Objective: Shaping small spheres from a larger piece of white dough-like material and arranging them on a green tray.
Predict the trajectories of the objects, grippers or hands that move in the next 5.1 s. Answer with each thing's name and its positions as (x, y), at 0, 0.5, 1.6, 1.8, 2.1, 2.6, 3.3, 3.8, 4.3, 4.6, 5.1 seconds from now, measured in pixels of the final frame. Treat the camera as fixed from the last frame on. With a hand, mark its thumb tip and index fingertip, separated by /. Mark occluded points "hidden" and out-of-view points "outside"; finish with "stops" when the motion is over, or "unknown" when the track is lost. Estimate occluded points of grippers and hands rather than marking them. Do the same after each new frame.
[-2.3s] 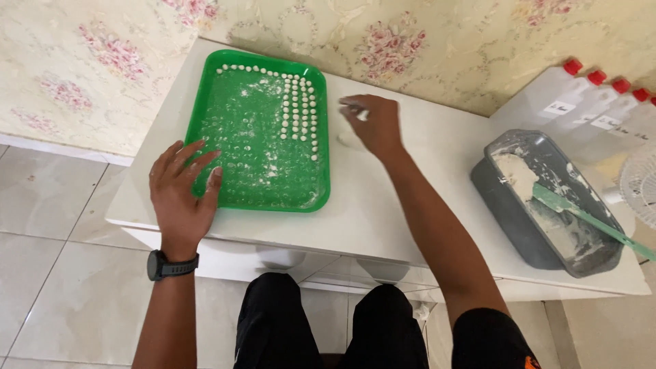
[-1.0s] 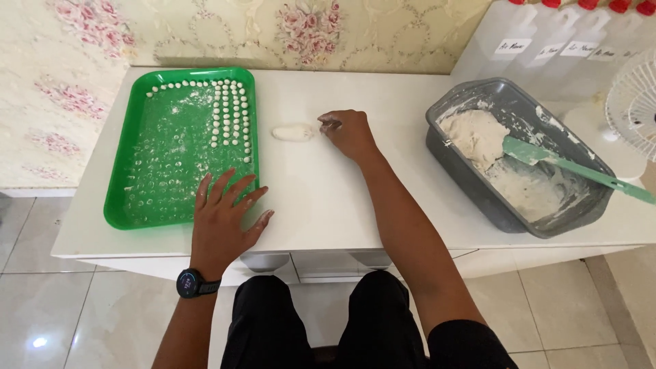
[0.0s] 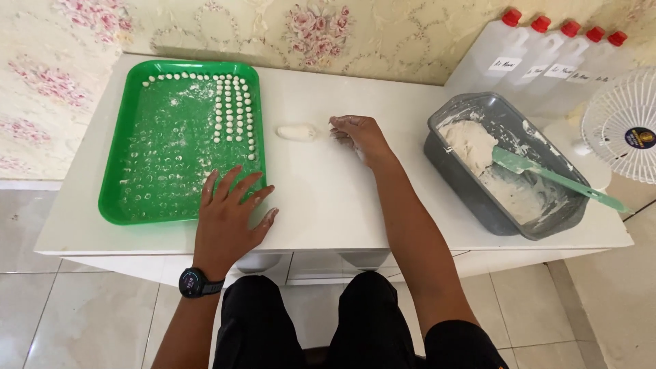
small white dough ball: (334, 131) (351, 155) (352, 175) (347, 177) (349, 180) (355, 182) (354, 193) hidden hidden hidden hidden
right hand: (333, 120)/(331, 122) (350, 155)/(349, 148) (354, 178)/(350, 170) (360, 183)/(348, 177) (359, 191)/(347, 177) (358, 182)/(354, 177) (361, 196)/(355, 182) (311, 192)/(307, 160) (316, 210)/(306, 175) (302, 186)/(300, 155) (306, 186)/(300, 153)

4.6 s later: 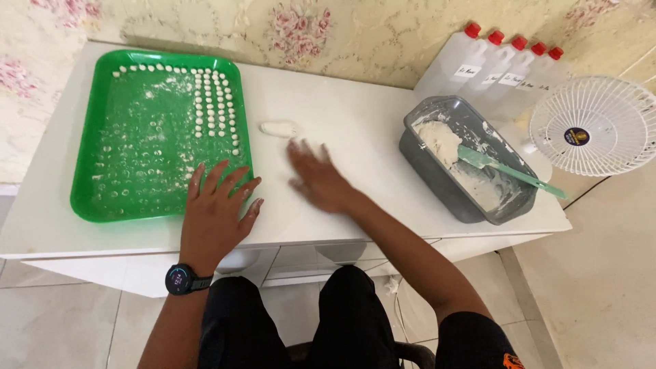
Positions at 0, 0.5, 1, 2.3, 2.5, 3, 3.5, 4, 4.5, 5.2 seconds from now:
small white dough ball: hidden hidden hidden (324, 194) (329, 195) (326, 196) (269, 146) (219, 137) stops
left hand: (261, 199)/(258, 182) (260, 196)/(257, 178) (260, 198)/(257, 179) (257, 196)/(256, 176) (242, 194)/(245, 175) (105, 178)/(96, 159) (91, 180)/(85, 161) (101, 179)/(93, 162) (101, 179)/(96, 163) (112, 181)/(105, 163)
right hand: (289, 181)/(286, 150) (293, 181)/(286, 148) (281, 190)/(271, 157) (349, 171)/(343, 158) (340, 199)/(331, 190) (333, 203)/(324, 188) (267, 151)/(269, 143) (221, 135)/(215, 129) (227, 139)/(218, 134) (304, 129)/(304, 120)

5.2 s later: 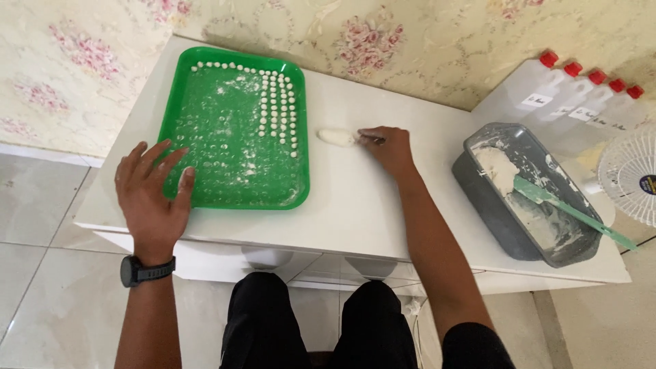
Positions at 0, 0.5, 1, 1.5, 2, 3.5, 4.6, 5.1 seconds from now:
small white dough ball: hidden hidden (363, 135) (359, 138) (392, 143) (391, 193) hidden hidden
left hand: (189, 169)/(184, 152) (307, 197)/(303, 179) (309, 199)/(302, 179) (307, 199)/(300, 180) (305, 198)/(299, 180) stops
right hand: (360, 140)/(360, 131) (355, 145)/(353, 138) (369, 135)/(363, 131) (362, 139)/(360, 132) (398, 127)/(390, 134) (393, 194)/(390, 187) (354, 186)/(354, 155) (350, 186)/(346, 156)

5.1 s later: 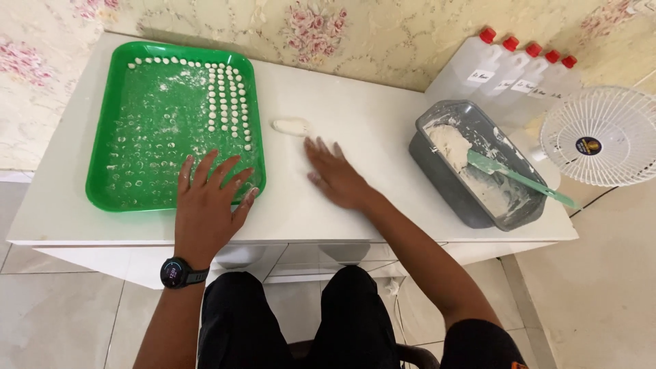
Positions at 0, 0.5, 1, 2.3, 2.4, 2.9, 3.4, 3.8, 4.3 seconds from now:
small white dough ball: hidden hidden hidden (340, 189) (340, 187) (308, 167) (212, 130) (214, 135) (216, 135)
left hand: (255, 190)/(248, 173) (249, 185)/(244, 170) (246, 183)/(242, 168) (121, 168)/(121, 151) (121, 167)/(121, 152) (118, 168)/(116, 152) (123, 170)/(121, 155) stops
right hand: (308, 174)/(302, 145) (302, 189)/(293, 159) (308, 190)/(301, 159) (346, 193)/(344, 181) (346, 193)/(343, 180) (312, 171)/(313, 165) (223, 130)/(217, 123) (226, 137)/(222, 130) (232, 138)/(222, 130)

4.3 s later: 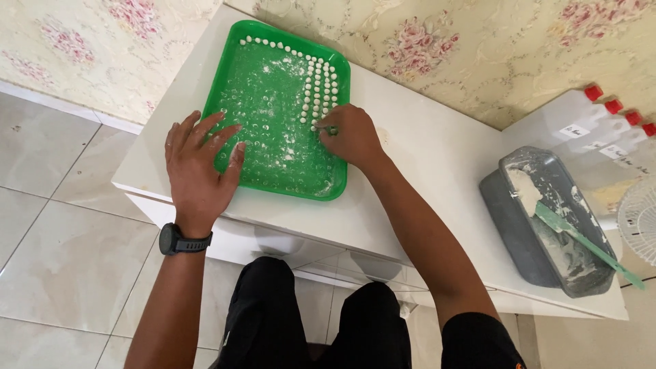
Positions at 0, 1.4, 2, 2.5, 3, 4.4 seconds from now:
small white dough ball: hidden hidden hidden (387, 138) (410, 148) (426, 197)
left hand: (241, 143)/(239, 129) (348, 197)/(346, 180) (345, 195)/(342, 180) (345, 197)/(343, 181) (342, 195)/(340, 182) (339, 195)/(338, 181)
right hand: (322, 133)/(315, 124) (406, 135)/(401, 130) (401, 143)/(402, 132) (394, 143)/(392, 134) (421, 153)/(414, 145) (436, 204)/(429, 196)

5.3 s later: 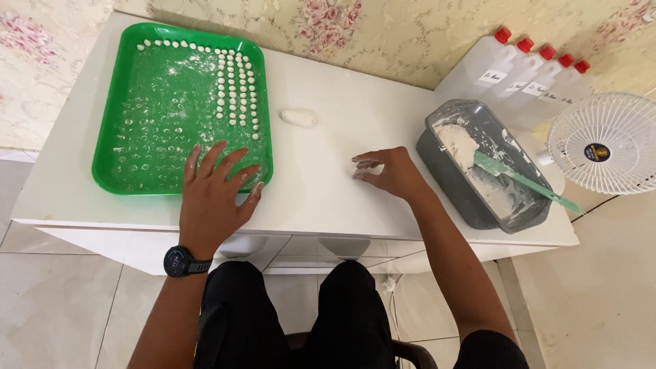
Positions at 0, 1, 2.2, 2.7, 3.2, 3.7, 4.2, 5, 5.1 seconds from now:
small white dough ball: (355, 174) (334, 162) (335, 158) (351, 172) hidden hidden hidden hidden hidden
left hand: (259, 183)/(255, 170) (262, 183)/(260, 169) (259, 182)/(257, 171) (257, 182)/(255, 170) (257, 181)/(255, 170) (257, 179)/(256, 168) (230, 168)/(238, 147) (237, 170)/(242, 151) (240, 171)/(243, 154)
right hand: (360, 176)/(354, 160) (322, 121)/(320, 115) (341, 167)/(336, 153) (361, 180)/(349, 174) (344, 156)/(345, 131) (313, 189)/(309, 155) (320, 191)/(313, 157) (314, 191)/(306, 158) (326, 184)/(320, 152)

